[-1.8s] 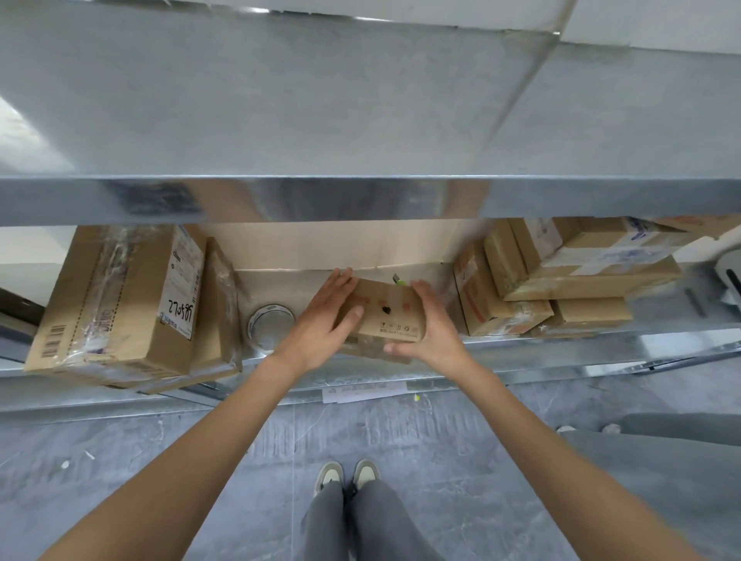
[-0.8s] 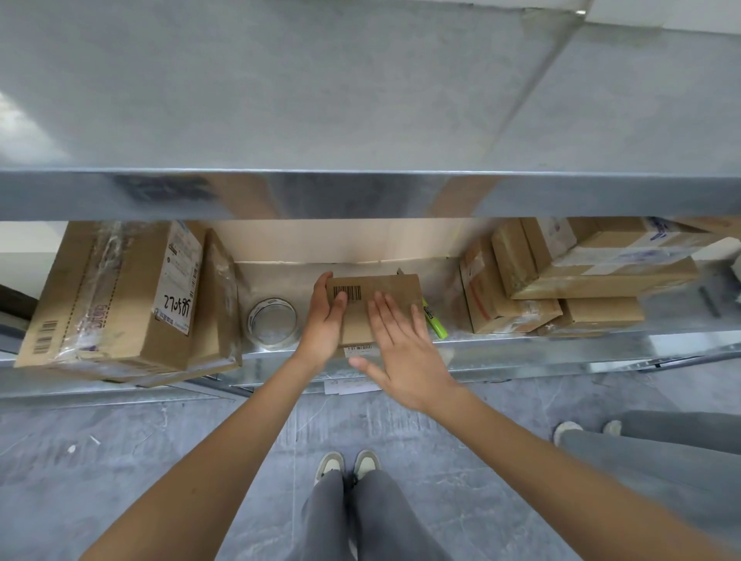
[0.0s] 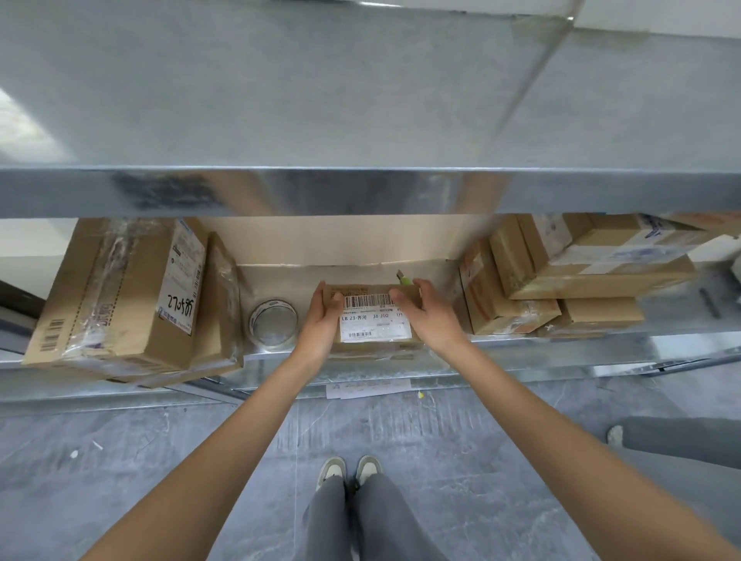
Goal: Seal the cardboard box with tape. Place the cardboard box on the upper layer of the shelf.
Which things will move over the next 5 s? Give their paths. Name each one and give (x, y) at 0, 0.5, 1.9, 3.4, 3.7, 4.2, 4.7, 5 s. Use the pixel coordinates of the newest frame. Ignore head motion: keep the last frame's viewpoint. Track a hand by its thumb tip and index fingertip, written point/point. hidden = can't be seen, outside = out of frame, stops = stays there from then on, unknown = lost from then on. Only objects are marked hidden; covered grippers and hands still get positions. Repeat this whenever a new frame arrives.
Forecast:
small cardboard box with red lettering: (373, 319) (372, 313) (371, 311) (400, 392) (476, 447) outside outside outside
left hand: (341, 289)/(332, 276) (340, 292)/(335, 284) (338, 285)/(326, 278) (318, 405)/(330, 398) (135, 500)/(252, 401) unknown
right hand: (392, 288)/(409, 279) (356, 342)/(377, 289) (370, 363)/(377, 317) (489, 393)/(480, 386) outside/(715, 395) unknown

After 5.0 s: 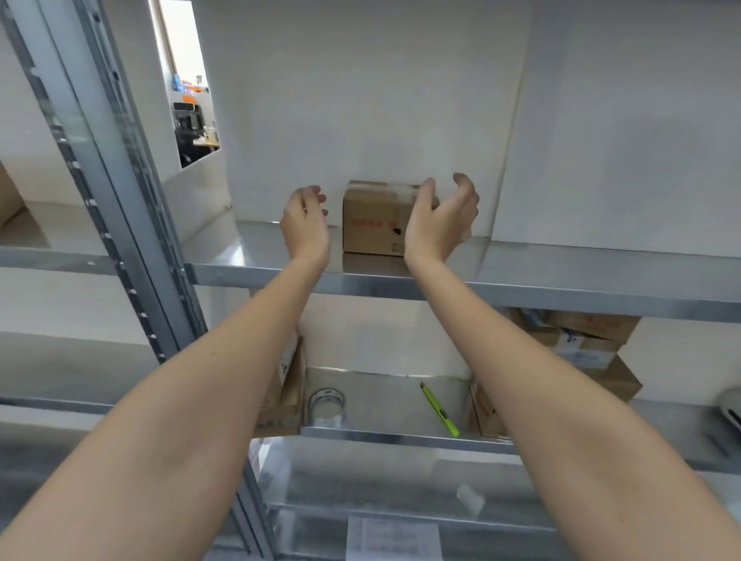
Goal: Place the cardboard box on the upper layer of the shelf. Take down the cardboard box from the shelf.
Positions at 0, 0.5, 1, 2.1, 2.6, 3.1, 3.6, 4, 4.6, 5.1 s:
long cardboard box with black logo and white label: (285, 359) (285, 359) (257, 348) (342, 355) (399, 402) (392, 403) (393, 396) (395, 403) (401, 409) (401, 415)
left hand: (303, 192)/(323, 192) (221, 348)/(242, 342) (248, 373)/(217, 375) (314, 360)/(294, 349) (357, 399)/(347, 384) (350, 407)/(342, 395) (344, 386)/(346, 395) (352, 393)/(345, 395) (377, 428)/(373, 452) (317, 423)/(318, 402)
right hand: (433, 183)/(452, 179) (325, 296)/(331, 312) (294, 320)/(297, 317) (394, 342)/(397, 337) (447, 423)/(450, 415) (435, 419)/(442, 414) (441, 394)/(445, 415) (440, 402)/(443, 420) (402, 363)/(408, 372) (404, 361)/(422, 363)

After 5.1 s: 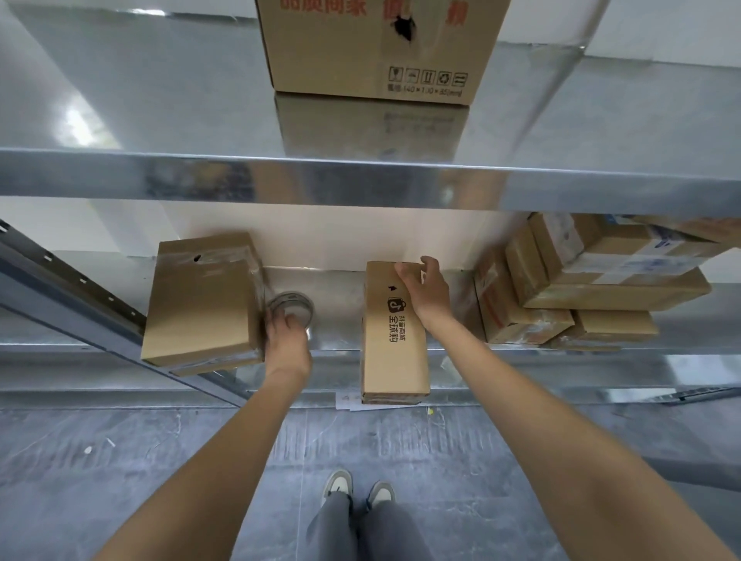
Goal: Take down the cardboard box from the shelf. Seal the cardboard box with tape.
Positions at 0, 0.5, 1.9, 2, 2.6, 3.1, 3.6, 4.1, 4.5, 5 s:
roll of clear tape: (291, 312) (329, 294) (376, 285) (375, 284) (371, 272) (354, 278) (338, 277) (342, 282) (340, 282) (342, 289)
left hand: (287, 343)/(286, 314) (326, 302)/(331, 304) (358, 296)/(366, 297) (359, 290)/(366, 292) (370, 262)/(360, 278) (365, 261)/(354, 275) (343, 254)/(314, 279) (348, 259)/(322, 275) (355, 276)/(325, 281) (354, 281)/(342, 275)
right hand: (398, 262)/(420, 258) (384, 269)/(400, 243) (394, 271)/(388, 261) (391, 270)/(386, 261) (402, 268)/(404, 258) (412, 261)/(417, 267) (422, 269)/(426, 273) (439, 275)/(443, 279) (430, 277)/(435, 281) (423, 284)/(427, 290)

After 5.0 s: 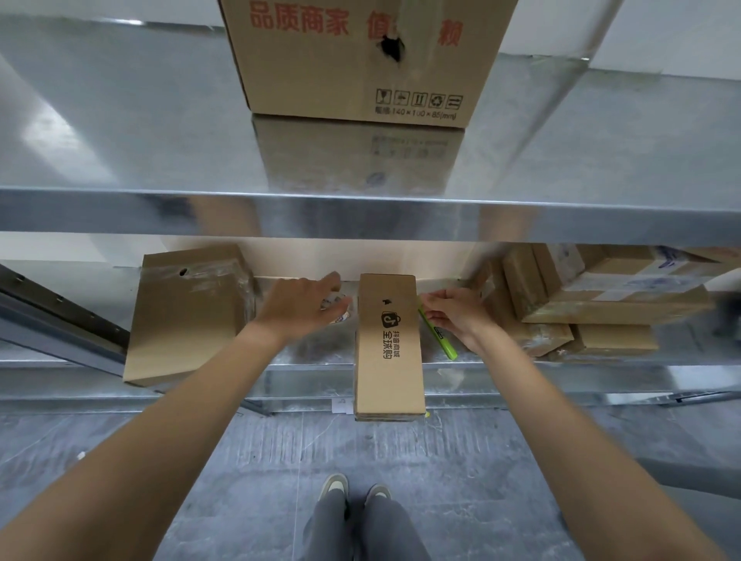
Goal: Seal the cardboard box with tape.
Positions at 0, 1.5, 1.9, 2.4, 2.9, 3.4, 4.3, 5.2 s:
long cardboard box with black logo and white label: (389, 346) (393, 347) (395, 347) (390, 346) (389, 343) (358, 348) (370, 345) (376, 343)
roll of clear tape: (333, 307) (345, 308) (345, 310) (345, 311) (342, 308) (345, 283) (372, 284) (361, 284)
left hand: (347, 295)/(334, 288) (362, 348)/(374, 278) (361, 344)/(371, 272) (362, 339)/(369, 273) (334, 305)/(339, 247) (341, 285)/(332, 286) (352, 282)/(346, 273) (339, 280)/(337, 289)
right hand: (418, 298)/(422, 304) (372, 324)/(376, 290) (365, 329)/(368, 294) (366, 323)/(408, 286) (353, 329)/(418, 284) (362, 322)/(380, 300) (378, 312)/(405, 285) (346, 324)/(394, 287)

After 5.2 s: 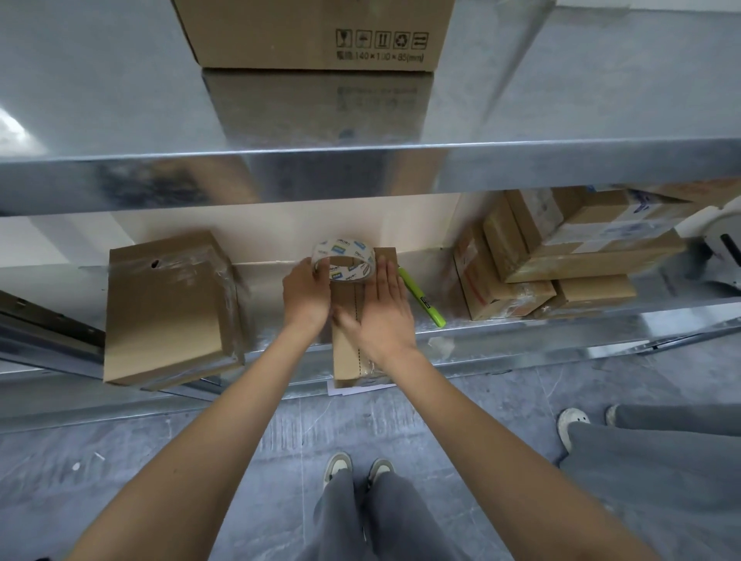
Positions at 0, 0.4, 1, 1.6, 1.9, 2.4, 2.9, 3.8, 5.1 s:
long cardboard box with black logo and white label: (365, 318) (367, 317) (367, 318) (366, 315) (371, 313) (344, 314) (345, 318) (342, 316) (351, 307)
roll of clear tape: (344, 260) (306, 268) (310, 265) (291, 277) (305, 277) (353, 251) (336, 248) (314, 254) (324, 252)
left hand: (321, 257)/(320, 267) (277, 264)/(282, 276) (301, 266)/(304, 267) (288, 285)/(296, 287) (312, 284)/(320, 283) (327, 247)/(323, 256) (310, 246)/(314, 253) (294, 258)/(301, 259) (316, 260)/(324, 259)
right hand: (332, 302)/(377, 260) (326, 313)/(364, 262) (324, 309)/(342, 268) (326, 311)/(330, 267) (331, 307)/(357, 252) (360, 288)/(363, 259) (347, 279)/(364, 249) (314, 292)/(348, 251) (346, 293)/(360, 242)

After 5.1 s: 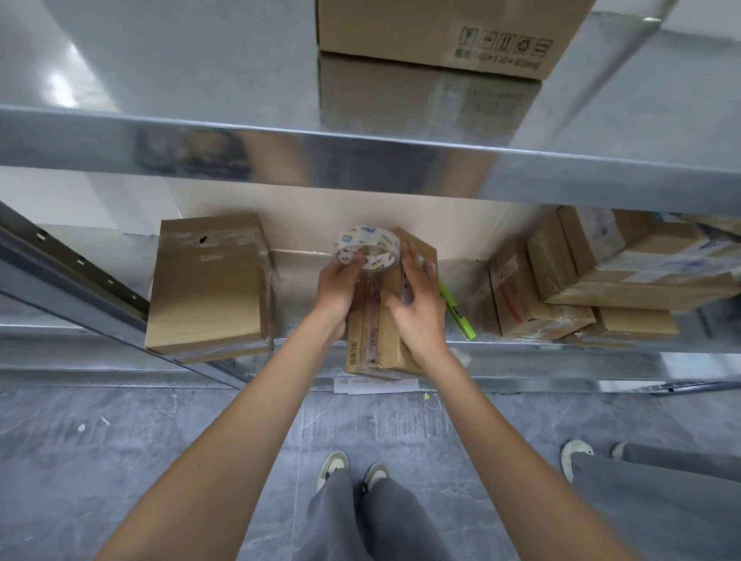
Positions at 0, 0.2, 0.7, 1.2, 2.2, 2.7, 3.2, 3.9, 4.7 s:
roll of clear tape: (367, 249) (373, 250) (393, 254) (370, 258) (341, 263) (328, 271) (340, 263) (369, 247) (389, 241)
left hand: (359, 256)/(365, 255) (350, 249)/(354, 247) (369, 252)/(367, 250) (346, 262)/(349, 256) (322, 267)/(332, 266) (316, 277)/(321, 274) (348, 266)/(368, 271) (342, 245)/(352, 245) (399, 250)/(374, 195)
right hand: (386, 292)/(406, 244) (401, 296)/(417, 253) (395, 289)/(424, 252) (389, 290)/(418, 253) (359, 301)/(407, 257) (358, 302)/(384, 261) (358, 309)/(372, 262) (404, 293)/(415, 262) (372, 288)/(410, 245)

